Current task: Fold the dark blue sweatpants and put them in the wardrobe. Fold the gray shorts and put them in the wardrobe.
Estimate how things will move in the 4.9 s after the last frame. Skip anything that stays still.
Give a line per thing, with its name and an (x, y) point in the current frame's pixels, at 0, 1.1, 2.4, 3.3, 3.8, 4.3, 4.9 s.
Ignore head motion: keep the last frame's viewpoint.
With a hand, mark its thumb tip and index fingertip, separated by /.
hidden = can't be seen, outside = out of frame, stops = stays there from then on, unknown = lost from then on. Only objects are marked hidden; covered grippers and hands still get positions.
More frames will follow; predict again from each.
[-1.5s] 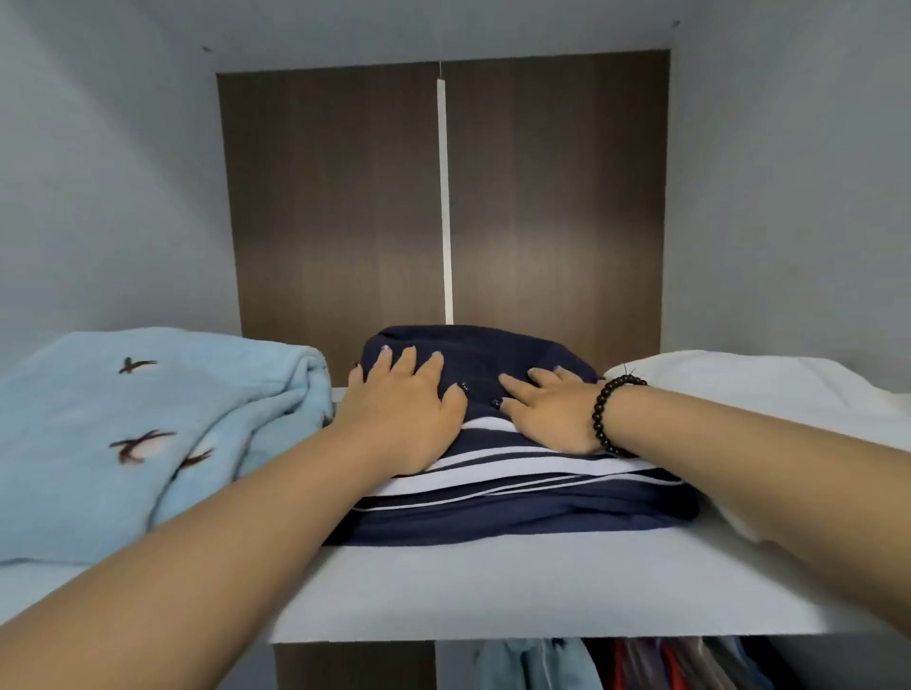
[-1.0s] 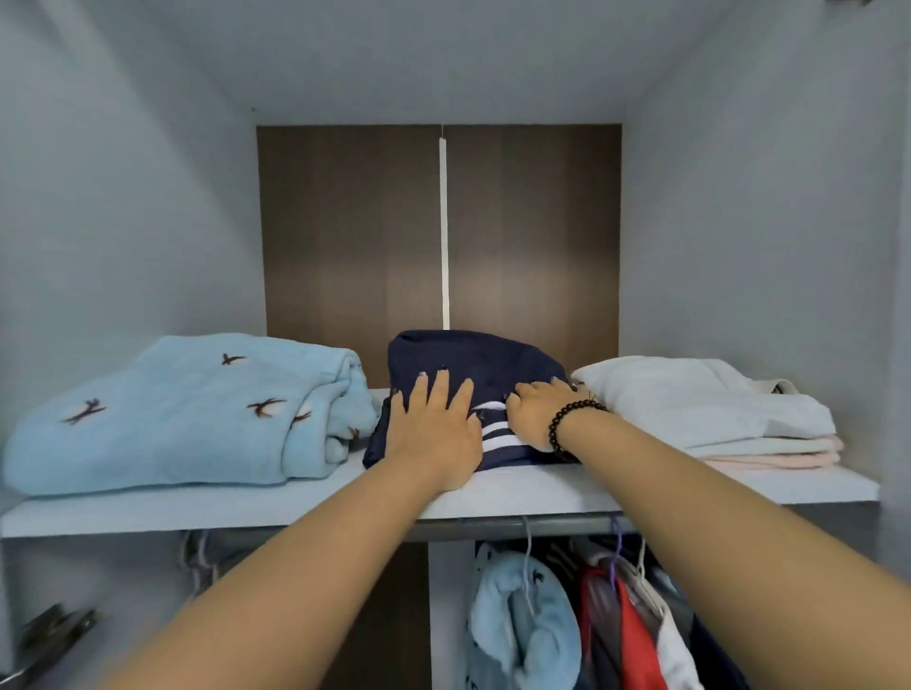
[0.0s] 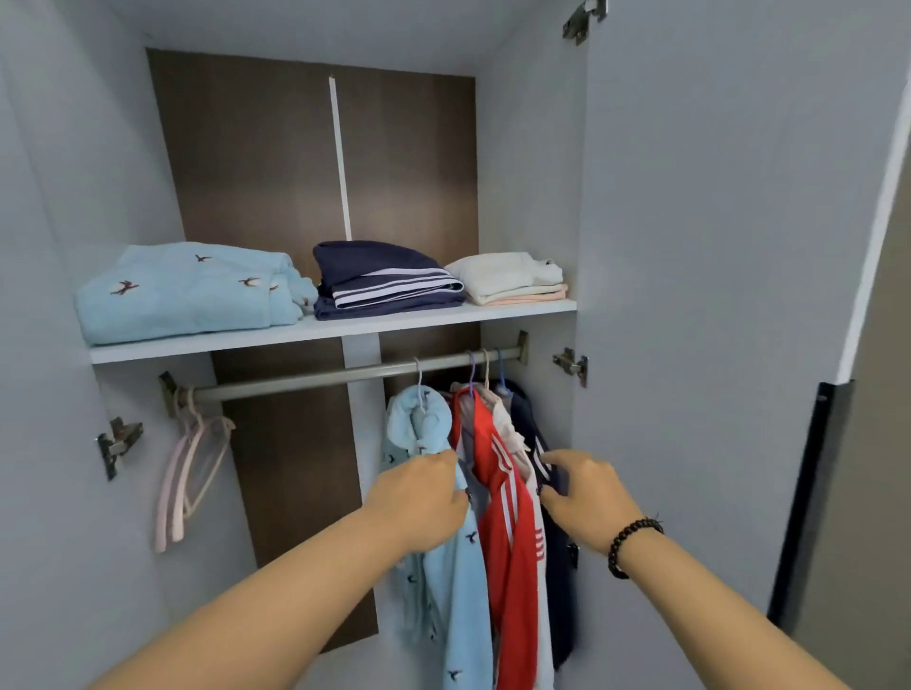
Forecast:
left hand: (463, 482)/(454, 461) outside unknown

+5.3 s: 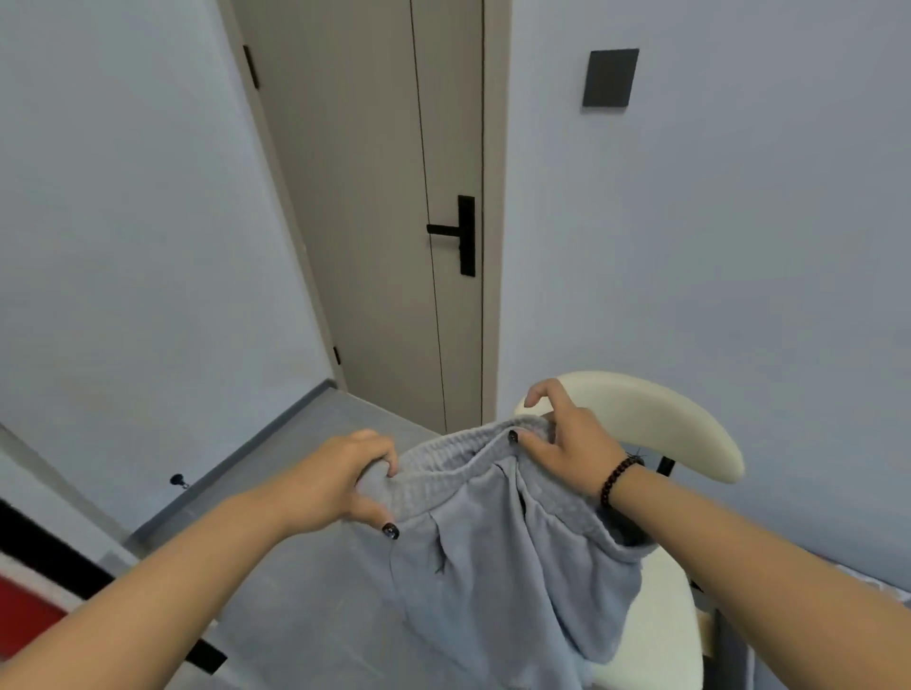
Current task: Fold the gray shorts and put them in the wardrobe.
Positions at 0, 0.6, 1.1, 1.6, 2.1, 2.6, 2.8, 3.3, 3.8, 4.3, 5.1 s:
gray shorts: (505, 562) (231, 608) outside outside outside outside outside outside hidden hidden hidden
left hand: (400, 522)/(393, 481) (131, 550)/(139, 574) outside outside outside unknown
right hand: (515, 429)/(527, 407) (292, 514)/(301, 467) (338, 427)/(326, 424) (301, 417)/(290, 406) (251, 463)/(222, 529) (159, 506)/(181, 494) (119, 458)/(156, 453) outside unknown

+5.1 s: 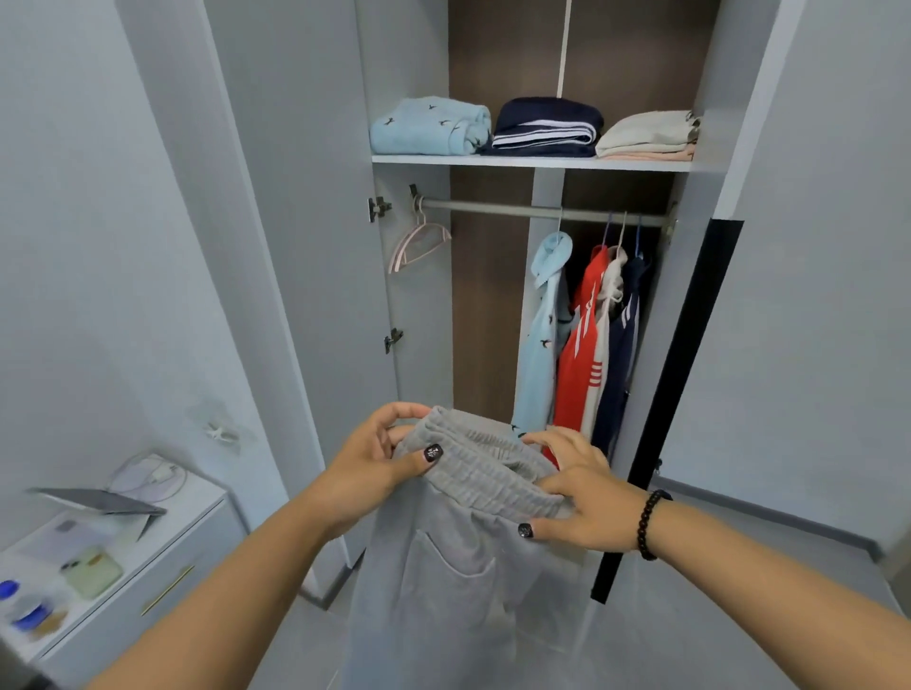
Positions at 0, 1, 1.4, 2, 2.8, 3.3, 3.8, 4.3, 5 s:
gray shorts: (448, 555) outside outside outside outside outside outside (87, 562) (378, 326)
left hand: (439, 449)/(436, 419) outside outside outside outside outside outside (59, 551)/(41, 534) (353, 297)/(358, 283)
right hand: (519, 533)/(543, 529) outside outside outside outside outside outside (142, 545)/(141, 534) (422, 322)/(424, 316)

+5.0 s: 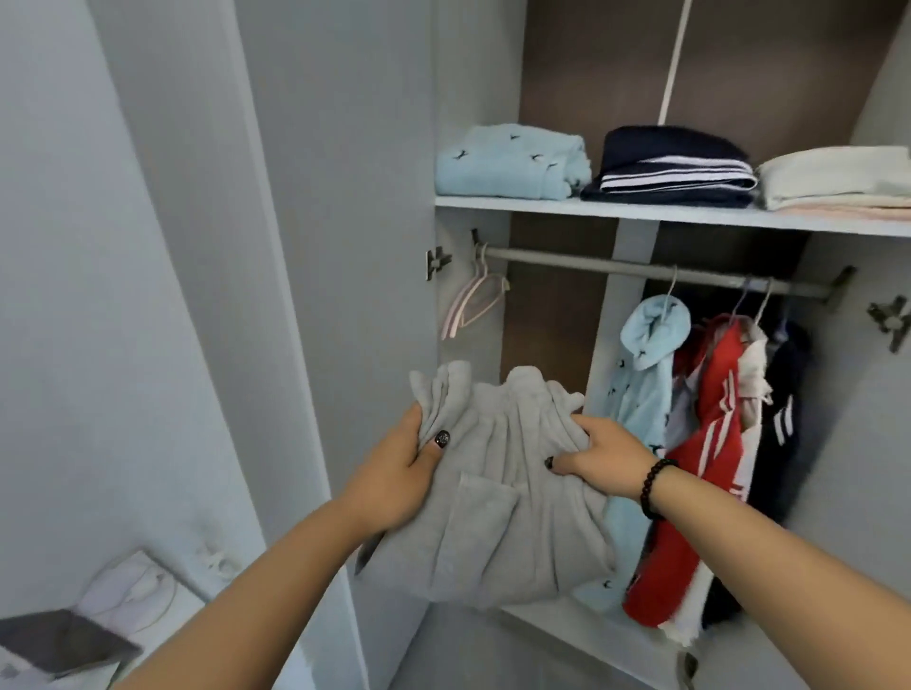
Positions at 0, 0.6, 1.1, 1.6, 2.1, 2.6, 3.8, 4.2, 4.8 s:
gray shorts: (491, 491) (611, 266) (613, 228) (678, 118) (679, 147) (675, 161) (673, 124) stops
left hand: (444, 426)/(449, 397) (559, 188)/(554, 185) (566, 154)/(561, 158) (625, 56)/(614, 58) (626, 128)/(612, 132) (666, 127)/(649, 134) (557, 148)/(536, 168) (519, 170)/(494, 189) (369, 178)/(369, 170)
right hand: (547, 463)/(547, 449) (697, 255)/(717, 261) (703, 223)/(710, 215) (776, 97)/(781, 96) (750, 146)/(763, 148) (693, 144)/(708, 140) (636, 157)/(660, 104) (611, 191)/(626, 139) (529, 269)/(522, 227)

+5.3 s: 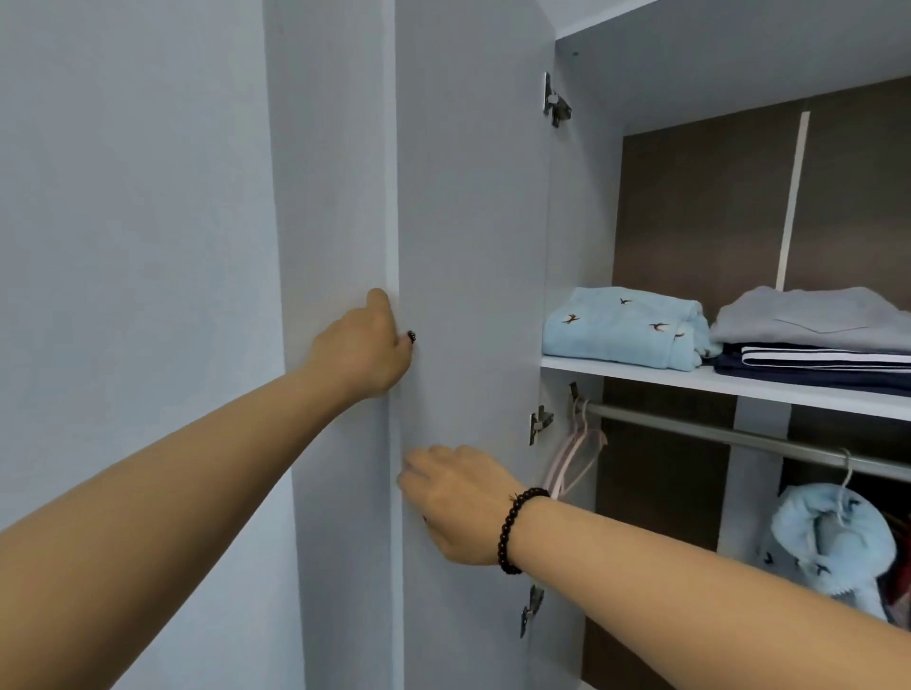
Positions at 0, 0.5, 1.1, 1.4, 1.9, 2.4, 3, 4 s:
plain white wardrobe door: (467, 341) (470, 348) (574, 351) (629, 340) (640, 285) (636, 313) (632, 315) (652, 352)
left hand: (407, 329)/(383, 319) (421, 336)/(395, 332) (638, 364)/(591, 281) (753, 364)/(688, 274) (797, 362)/(749, 292) (812, 354)/(763, 294) (807, 351)/(759, 296) unknown
right hand: (432, 503)/(417, 484) (432, 525)/(397, 486) (639, 591)/(598, 534) (733, 575)/(693, 491) (795, 509)/(769, 473) (798, 534)/(769, 470) (784, 542)/(755, 466) unknown

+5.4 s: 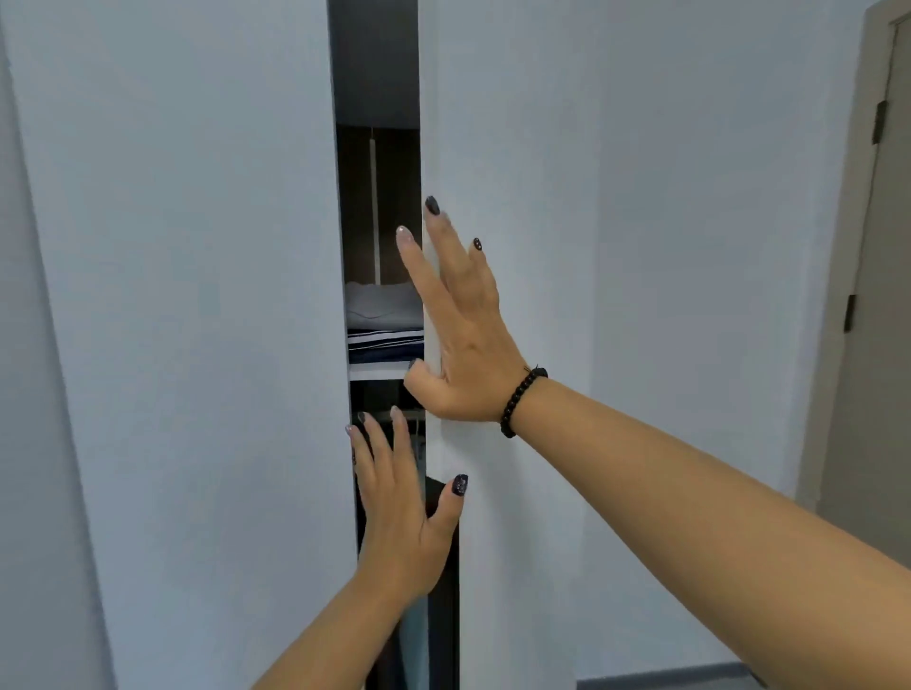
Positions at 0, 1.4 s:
white wardrobe door with black handle: (512, 356) (477, 340)
left hand: (460, 474)/(386, 408) (355, 399)/(322, 358)
right hand: (415, 350)/(409, 231) (338, 311)/(350, 270)

